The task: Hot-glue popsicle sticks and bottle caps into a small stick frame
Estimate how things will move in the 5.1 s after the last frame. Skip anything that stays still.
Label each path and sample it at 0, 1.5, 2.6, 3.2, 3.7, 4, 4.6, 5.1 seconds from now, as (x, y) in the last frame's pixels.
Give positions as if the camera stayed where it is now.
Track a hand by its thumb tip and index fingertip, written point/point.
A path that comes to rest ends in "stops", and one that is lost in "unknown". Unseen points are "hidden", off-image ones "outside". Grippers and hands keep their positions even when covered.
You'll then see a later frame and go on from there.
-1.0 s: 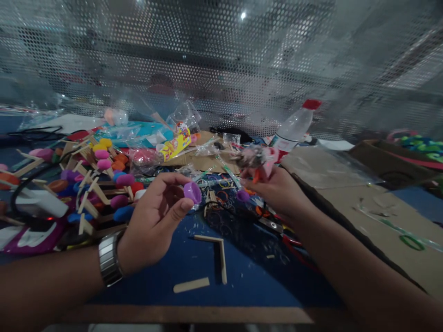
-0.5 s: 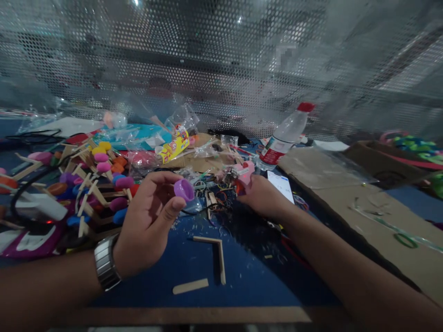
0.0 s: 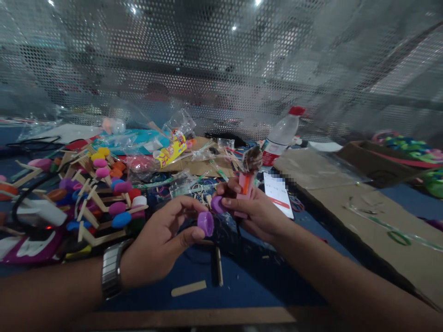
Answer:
pink hot glue gun: (249, 172) (251, 190) (256, 207) (256, 208) (255, 208) (255, 210) (256, 209) (252, 209)
purple bottle cap: (206, 223) (200, 209) (206, 217) stops
purple bottle cap: (218, 204) (216, 205) (214, 217) stops
left hand: (209, 228)/(207, 214) (202, 212)/(202, 203) (211, 224)/(205, 207) (211, 227)/(206, 209) (212, 226)/(206, 209) (211, 226)/(206, 209) (210, 223)/(205, 209) (210, 227)/(205, 211)
right hand: (221, 203)/(237, 194) (216, 216)/(223, 200) (211, 231)/(231, 223) (213, 230)/(230, 222) (213, 230)/(230, 222) (213, 231)/(228, 222) (213, 230)/(231, 223) (212, 232)/(227, 219)

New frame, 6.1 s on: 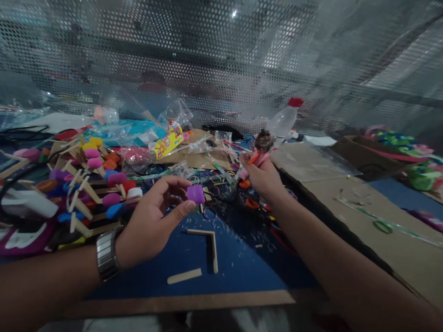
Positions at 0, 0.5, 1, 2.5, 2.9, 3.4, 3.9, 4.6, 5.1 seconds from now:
pink hot glue gun: (260, 153) (233, 173) (230, 183) (238, 190) (238, 190) (243, 192) (245, 192) (232, 187) (247, 157)
purple bottle cap: (192, 194) (190, 196) (190, 198) (197, 203) (197, 203) (197, 204) (197, 206) (193, 199) (187, 191)
purple bottle cap: (200, 194) (199, 194) (198, 196) (205, 201) (205, 201) (205, 202) (205, 204) (201, 200) (194, 193)
left hand: (195, 198)/(191, 186) (195, 190)/(190, 191) (197, 193)/(189, 200) (201, 212)/(199, 195) (202, 212)/(195, 190) (203, 213)/(198, 197) (204, 215)/(198, 199) (204, 212)/(201, 194) (185, 197)/(192, 181)
right hand: (236, 155)/(243, 167) (201, 196)/(210, 189) (195, 212)/(211, 205) (199, 216)/(205, 202) (198, 217)/(206, 202) (196, 217)/(204, 198) (198, 216)/(203, 196) (197, 207)/(208, 203) (224, 160)/(218, 176)

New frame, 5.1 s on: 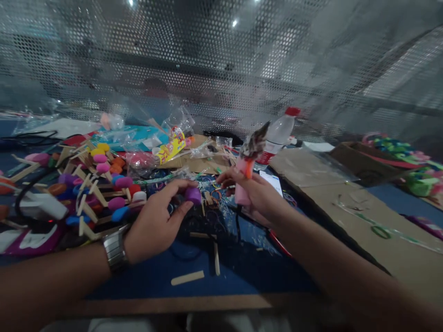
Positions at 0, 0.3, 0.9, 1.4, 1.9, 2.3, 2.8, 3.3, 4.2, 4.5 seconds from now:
pink hot glue gun: (248, 163) (261, 162) (249, 175) (261, 167) (240, 172) (237, 172) (236, 183) (234, 186) stops
purple bottle cap: (190, 195) (191, 208) (190, 208) (191, 209) (191, 209) (191, 209) hidden hidden hidden hidden
purple bottle cap: (197, 196) (196, 209) (196, 208) (197, 209) (197, 209) (197, 209) hidden hidden hidden hidden
orange bottle cap: hidden (241, 188) (240, 193) (238, 200) (198, 207) (190, 193) (193, 193) (196, 200) (197, 204) (198, 205)
left hand: (188, 200)/(195, 185) (186, 208)/(201, 201) (189, 216)/(198, 199) (196, 219)/(201, 201) (201, 212)/(200, 203) (195, 195)/(193, 185) (198, 199)/(196, 185) (199, 210)/(194, 191) (201, 215)/(196, 194) (201, 215)/(196, 194)
right hand: (226, 166)/(220, 181) (240, 170)/(240, 184) (230, 185)/(235, 199) (243, 178)/(241, 191) (219, 186)/(218, 199) (215, 194)/(224, 184) (218, 199)/(231, 198) (220, 198)/(229, 198) (220, 203)/(235, 202) (220, 202)/(235, 203)

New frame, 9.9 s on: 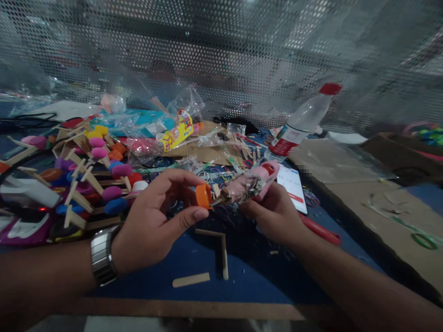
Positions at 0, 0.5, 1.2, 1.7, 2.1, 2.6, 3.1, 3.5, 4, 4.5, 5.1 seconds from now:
left hand: (210, 208)/(202, 184) (209, 204)/(201, 184) (208, 203)/(200, 183) (209, 202)/(200, 182) (206, 199)/(199, 181) (206, 198)/(199, 180) (205, 198)/(197, 180) stops

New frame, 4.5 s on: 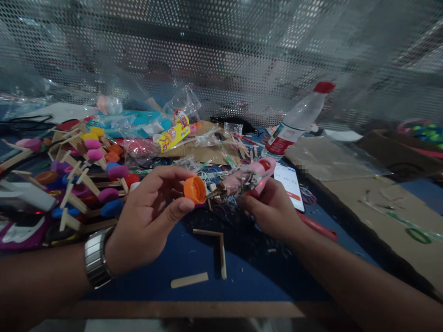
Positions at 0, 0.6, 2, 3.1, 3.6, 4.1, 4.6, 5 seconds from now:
orange bottle cap: (195, 190) (194, 190) (196, 192) (198, 195) (199, 196) (200, 198) stops
left hand: (200, 195)/(195, 179) (200, 195)/(195, 179) (201, 199)/(194, 180) (202, 201)/(197, 183) (203, 201)/(199, 184) (206, 204)/(200, 186) stops

